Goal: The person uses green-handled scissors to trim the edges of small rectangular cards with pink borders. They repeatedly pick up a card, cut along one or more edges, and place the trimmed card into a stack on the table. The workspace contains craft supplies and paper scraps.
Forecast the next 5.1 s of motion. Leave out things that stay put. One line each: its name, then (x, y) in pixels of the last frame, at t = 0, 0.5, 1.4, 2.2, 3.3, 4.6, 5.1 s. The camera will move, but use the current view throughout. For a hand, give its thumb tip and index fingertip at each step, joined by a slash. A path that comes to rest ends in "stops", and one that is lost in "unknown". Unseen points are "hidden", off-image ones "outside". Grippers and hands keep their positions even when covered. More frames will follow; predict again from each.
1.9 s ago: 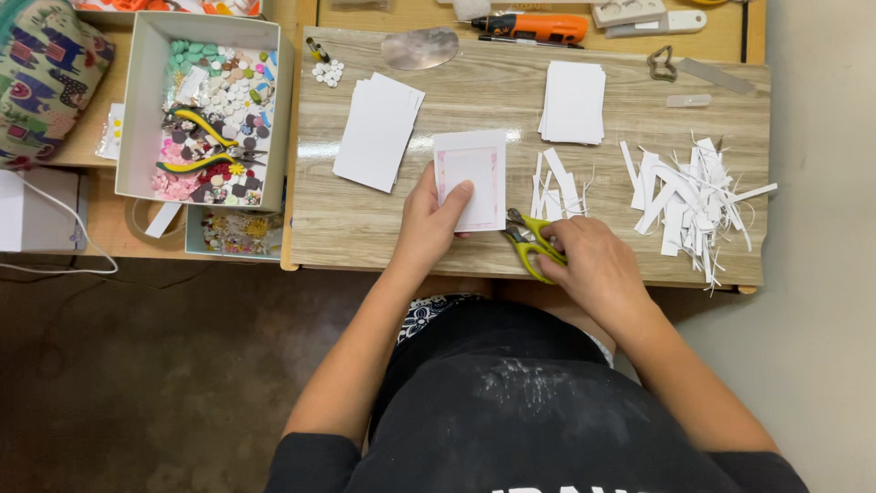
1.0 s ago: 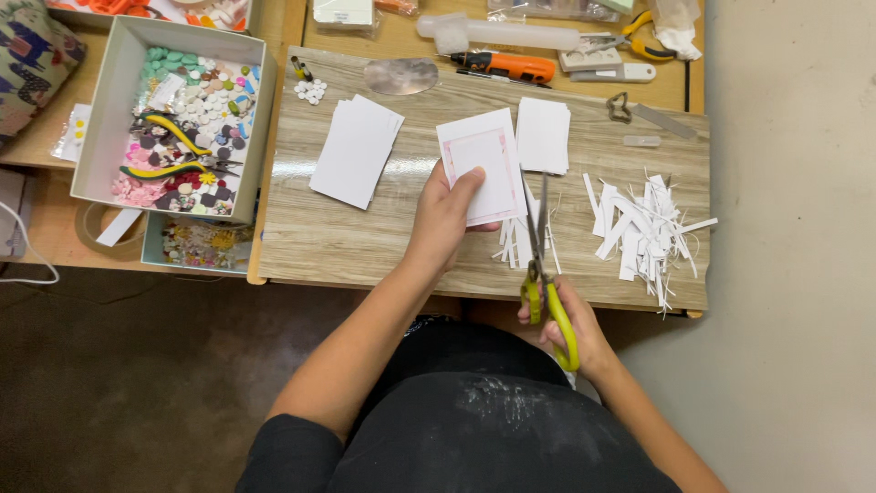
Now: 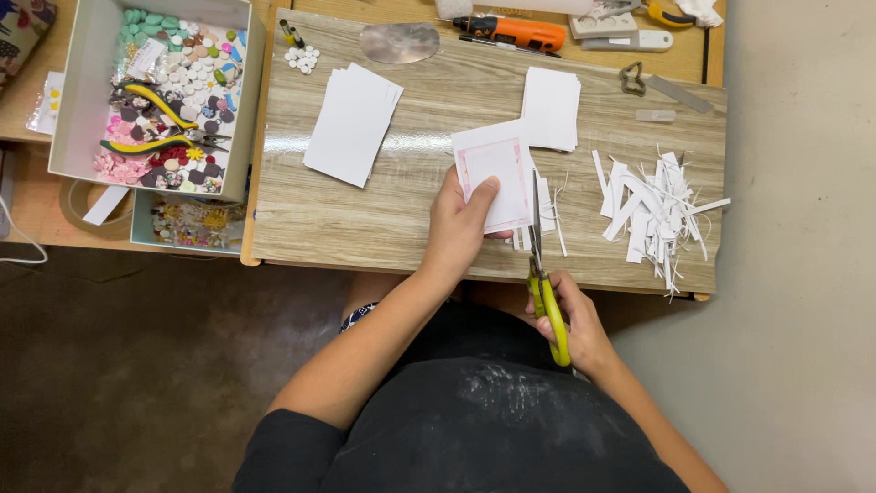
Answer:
green-handled scissors: (538, 268) (537, 268) (535, 264) (537, 261) (535, 254) (576, 184) (598, 183)
white card with pink border: (493, 178) (492, 179) (489, 180) (498, 201) (501, 213) (507, 242) (508, 214)
left hand: (491, 178)/(488, 174) (491, 181)/(488, 178) (488, 180)/(486, 177) (496, 198)/(496, 196) (502, 212)/(500, 209) (497, 243)/(487, 234) (519, 239)/(513, 224)
right hand: (536, 316)/(536, 295) (531, 312)/(535, 296) (527, 309)/(535, 304) (526, 301)/(531, 292) (524, 294)/(531, 297) (527, 236)/(549, 222) (534, 210)/(548, 208)

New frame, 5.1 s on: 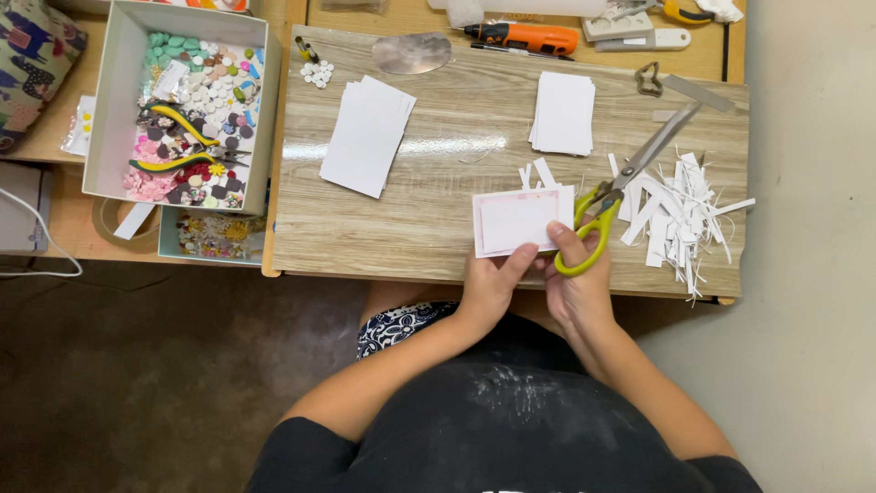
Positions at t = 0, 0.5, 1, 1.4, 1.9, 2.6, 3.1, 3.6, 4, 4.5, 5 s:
green-handled scissors: (615, 189) (560, 253) (549, 263) (550, 263) (551, 261) (551, 257) (550, 257) (550, 254) (595, 217) (606, 192) (543, 265)
white card with pink border: (523, 222) (491, 177) (507, 190) (508, 191) (506, 192) (502, 191) (502, 193) (507, 209) (517, 237) (531, 223) (489, 175)
left hand: (535, 247)/(529, 231) (501, 181)/(489, 164) (520, 196)/(507, 180) (520, 196)/(508, 179) (519, 197)/(508, 179) (518, 198)/(507, 181) (519, 199)/(508, 183) (525, 213)/(512, 201) (522, 254)/(522, 232) (534, 228)/(520, 209) (497, 177)/(490, 159)
right hand: (549, 217)/(564, 214) (561, 316)/(543, 281) (544, 318)/(540, 285) (541, 314)/(541, 285) (536, 303)/(542, 294) (536, 302)/(545, 301) (533, 303)/(546, 305) (536, 295)/(545, 299) (554, 269)/(578, 250) (548, 240)/(571, 227) (548, 315)/(541, 290)

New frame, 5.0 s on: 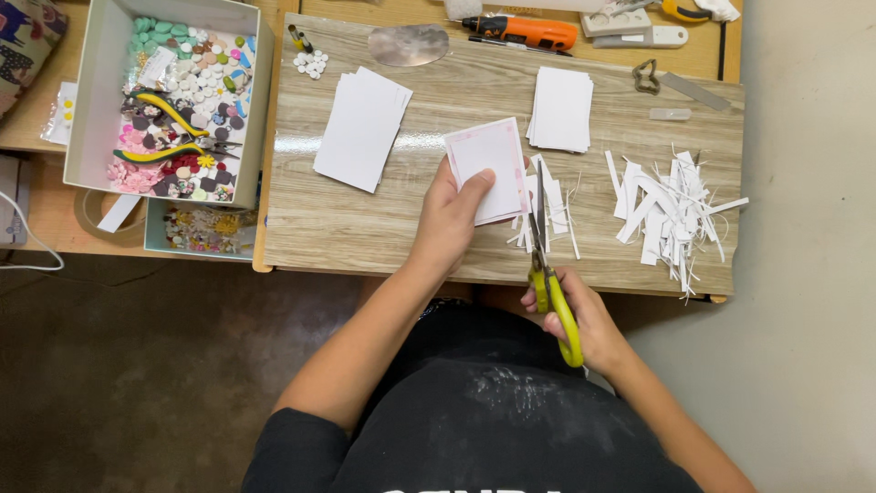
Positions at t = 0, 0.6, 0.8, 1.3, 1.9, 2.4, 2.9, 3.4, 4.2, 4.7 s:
white card with pink border: (487, 171) (501, 182) (501, 182) (500, 182) (499, 183) (499, 182) (501, 183) (504, 190) (513, 206) (510, 212)
left hand: (495, 173)/(488, 155) (503, 182)/(498, 164) (502, 182)/(499, 163) (500, 182)/(497, 165) (501, 185)/(498, 166) (502, 183)/(498, 165) (504, 179)/(502, 166) (505, 189)/(502, 174) (514, 204)/(511, 190) (513, 209)/(509, 194)
right hand: (544, 313)/(537, 288) (542, 312)/(539, 289) (543, 314)/(539, 289) (543, 314)/(539, 289) (538, 309)/(541, 297) (537, 307)/(544, 300) (538, 307)/(547, 305) (539, 306)/(545, 298) (538, 300)/(548, 302) (537, 296)/(546, 299)

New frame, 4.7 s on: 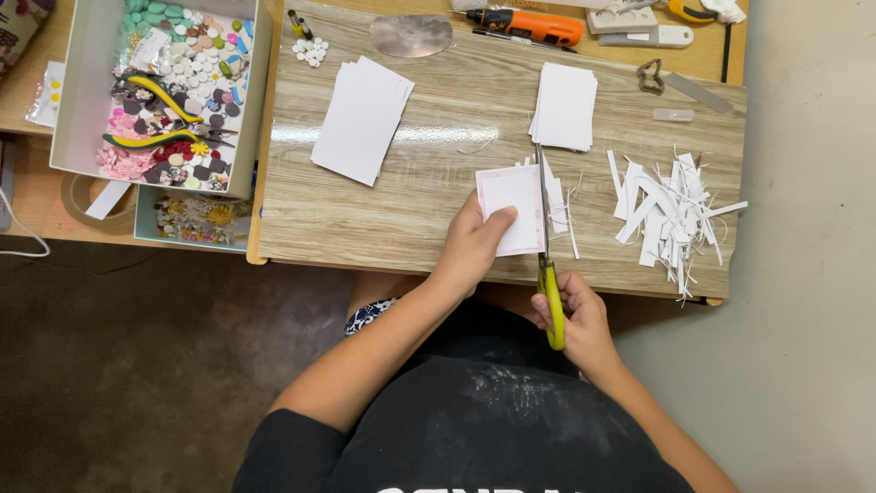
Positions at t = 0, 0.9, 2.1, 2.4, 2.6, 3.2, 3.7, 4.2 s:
green-handled scissors: (545, 252) (554, 202) (543, 254) stops
white card with pink border: (511, 211) (496, 262) (482, 177) (493, 184) stops
left hand: (513, 208)/(509, 193) (496, 267)/(494, 257) (488, 170)/(474, 168) (496, 178)/(484, 175) stops
right hand: (534, 296)/(543, 299) (519, 263)/(540, 243) (545, 312)/(536, 280) (540, 311)/(536, 276) (543, 311)/(537, 275) (540, 311)/(536, 279) (537, 310)/(536, 285) (532, 301)/(537, 290)

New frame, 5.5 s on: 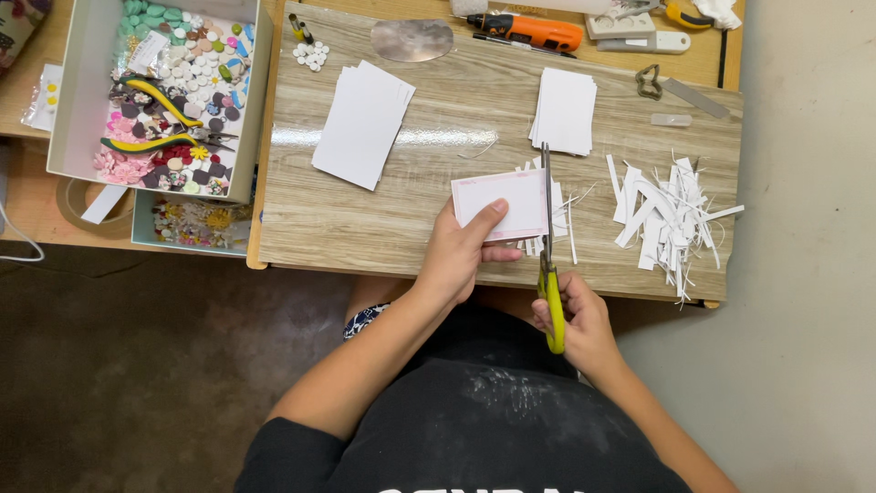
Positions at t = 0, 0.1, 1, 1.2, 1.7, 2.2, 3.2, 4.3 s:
green-handled scissors: (547, 252) (547, 252) (499, 235) (500, 233) stops
white card with pink border: (500, 207) (498, 207) (469, 184) (481, 178) (517, 178) (535, 187) (550, 168) (555, 174)
left hand: (505, 198)/(493, 192) (502, 198)/(492, 192) (471, 181)/(458, 172) (486, 176)/(472, 164) (520, 177)/(502, 165) (537, 176)/(538, 159) (538, 164)/(529, 161) (538, 169)/(528, 161)
right hand: (536, 299)/(543, 301) (536, 299)/(543, 302) (521, 255)/(533, 231) (525, 252)/(530, 230) (565, 208)/(544, 207) (541, 198)/(515, 193) (560, 180)/(558, 174) (569, 181)/(565, 184)

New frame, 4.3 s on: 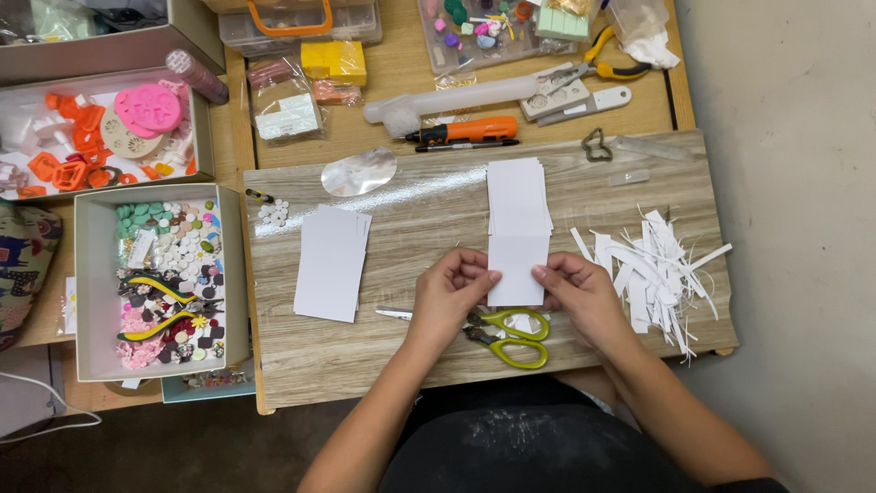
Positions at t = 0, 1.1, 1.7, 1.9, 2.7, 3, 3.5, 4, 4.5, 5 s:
white card with pink border: (517, 270) (521, 201) stops
white card with black printed text: hidden (574, 234) (508, 256) (455, 272) (406, 285) (410, 287) hidden hidden hidden hidden
white card with pink border: (331, 264) (331, 264) (331, 264) (331, 264) (325, 269) (318, 263) (370, 288) (415, 276) (436, 280) (443, 280)
left hand: (497, 275)/(489, 264) (505, 208)/(489, 203) (438, 237)/(422, 229) (395, 269)/(357, 245) (358, 289)/(323, 266) (350, 282)/(316, 262) (399, 297)/(371, 282) (417, 300)/(407, 285) (423, 285)/(407, 273) (434, 282)/(419, 280)
right hand: (535, 268)/(534, 270) (582, 232)/(583, 229) (526, 257)/(525, 237) (470, 274)/(467, 250) (422, 287)/(417, 260) (427, 288)/(422, 261) (432, 290)/(419, 265) (445, 308)/(428, 266) (447, 291)/(450, 262) (456, 288)/(457, 273)

